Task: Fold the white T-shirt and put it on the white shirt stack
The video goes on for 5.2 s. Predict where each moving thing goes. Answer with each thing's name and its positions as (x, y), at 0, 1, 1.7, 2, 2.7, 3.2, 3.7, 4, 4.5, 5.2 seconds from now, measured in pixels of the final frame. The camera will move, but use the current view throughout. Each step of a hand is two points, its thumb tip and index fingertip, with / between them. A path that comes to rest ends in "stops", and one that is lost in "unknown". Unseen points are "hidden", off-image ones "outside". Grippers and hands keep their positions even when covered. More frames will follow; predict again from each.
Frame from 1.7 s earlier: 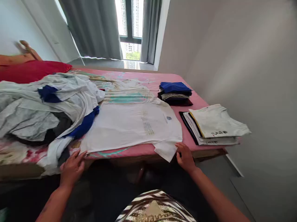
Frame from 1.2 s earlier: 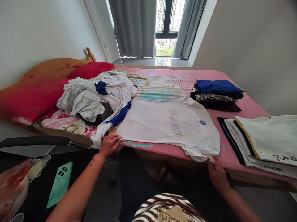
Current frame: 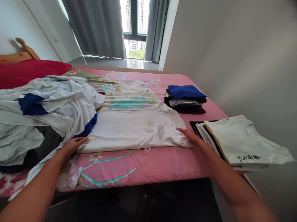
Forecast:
white T-shirt with small blue logo: (138, 128) (139, 142) (143, 146) (141, 143) (141, 141) (141, 143) stops
left hand: (90, 138)/(88, 140) (79, 161)/(75, 167) (89, 169)/(89, 162) (103, 170)/(107, 160) (114, 163)/(114, 153) (114, 163)/(114, 153) (121, 166)/(124, 156) (108, 158)/(112, 151) (89, 155)/(89, 152) (82, 164)/(75, 169)
right hand: (179, 129)/(179, 134) (196, 153)/(195, 155) (189, 168)/(188, 162) (197, 169)/(198, 171) (202, 163)/(202, 166) (204, 157)/(205, 163) (197, 156)/(199, 152) (193, 154)/(196, 153) (193, 150)/(194, 153) (192, 153)/(193, 155)

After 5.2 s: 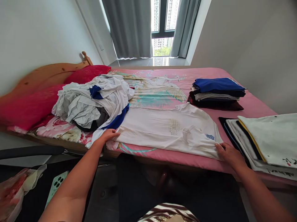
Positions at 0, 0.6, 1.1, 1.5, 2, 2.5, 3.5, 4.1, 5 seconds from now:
white T-shirt with small blue logo: (164, 128) (164, 127) (164, 125) (168, 124) (170, 124) (169, 123) (170, 122) (172, 121) (174, 125)
left hand: (120, 133)/(116, 136) (141, 135)/(144, 133) (166, 141)/(170, 134) (193, 145)/(196, 138) (198, 144)/(201, 136) (197, 129)/(194, 124) (198, 126)/(196, 121) (202, 120)/(196, 122) (196, 144)/(200, 147)
right hand: (215, 144)/(217, 148) (218, 144)/(220, 145) (226, 143)/(223, 141) (218, 152)/(216, 145) (235, 155)/(228, 152) (231, 159)/(226, 150) (229, 155)/(225, 152) (231, 153)/(226, 151) (226, 151)/(219, 148)

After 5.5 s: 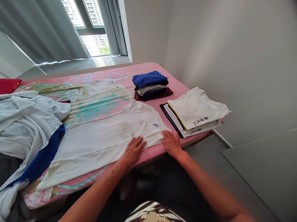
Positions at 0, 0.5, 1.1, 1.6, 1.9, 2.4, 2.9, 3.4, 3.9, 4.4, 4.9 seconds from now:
white T-shirt with small blue logo: (113, 139) (115, 139) (111, 141) (112, 141) (109, 142) (111, 140) (111, 140) (111, 141) (107, 138) stops
left hand: (140, 148)/(145, 142) (114, 148)/(113, 139) (75, 172)/(72, 163) (65, 172)/(65, 163) (83, 169)/(85, 157) (108, 145)/(110, 136) (116, 135)/(115, 128) stops
right hand: (164, 139)/(161, 134) (153, 143)/(150, 137) (144, 147)/(142, 141) (142, 149)/(141, 142) (137, 149)/(134, 143) (128, 134)/(126, 130) (140, 111)/(140, 109) (135, 105)/(138, 105) (133, 121)/(128, 120) (146, 113)/(144, 111) (137, 114)/(135, 112)

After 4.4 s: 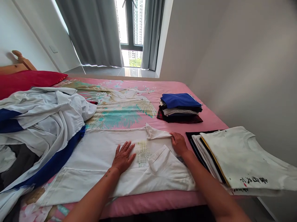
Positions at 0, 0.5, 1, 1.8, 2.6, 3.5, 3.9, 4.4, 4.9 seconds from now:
white T-shirt with small blue logo: (129, 162) (129, 161) (128, 161) (128, 161) (122, 165) (119, 180) (119, 188) (126, 179) (128, 178)
left hand: (134, 154)/(135, 145) (134, 154)/(135, 145) (134, 154)/(135, 145) (97, 137)/(98, 131) (80, 140)/(85, 139) (69, 163)/(73, 162) (128, 174)/(130, 170) (146, 163)/(149, 160) (150, 162)/(152, 158)
right hand: (172, 138)/(169, 134) (162, 137)/(161, 134) (152, 140)/(154, 141) (153, 143)/(154, 142) (158, 141)/(158, 140) (174, 162)/(173, 159) (172, 164)/(172, 161) (177, 165)/(175, 162) (172, 181)/(172, 175)

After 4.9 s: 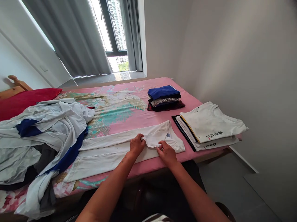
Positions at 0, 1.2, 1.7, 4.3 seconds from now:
left hand: (142, 140)/(144, 137) (152, 143)/(154, 139) (141, 144)/(141, 139) (155, 141)/(160, 137)
right hand: (159, 148)/(158, 145) (164, 137)/(161, 136) (165, 138)/(161, 136) (162, 131)/(159, 127)

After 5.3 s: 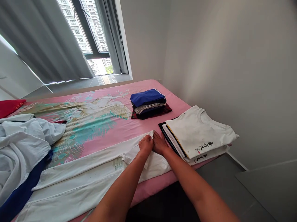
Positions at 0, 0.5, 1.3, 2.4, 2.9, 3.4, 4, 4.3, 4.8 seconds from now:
left hand: (152, 140)/(152, 138) (147, 140)/(151, 138) (149, 139)/(151, 134) (152, 144)/(151, 134) (130, 148)/(133, 142) (87, 170)/(86, 160) (88, 174)/(90, 163) (138, 160)/(141, 153) (147, 171)/(148, 166)
right hand: (151, 143)/(149, 135) (150, 143)/(149, 134) (154, 140)/(152, 133) (148, 137)/(146, 133) (149, 139)/(148, 134) (149, 142)/(148, 135) (149, 140)/(148, 135) stops

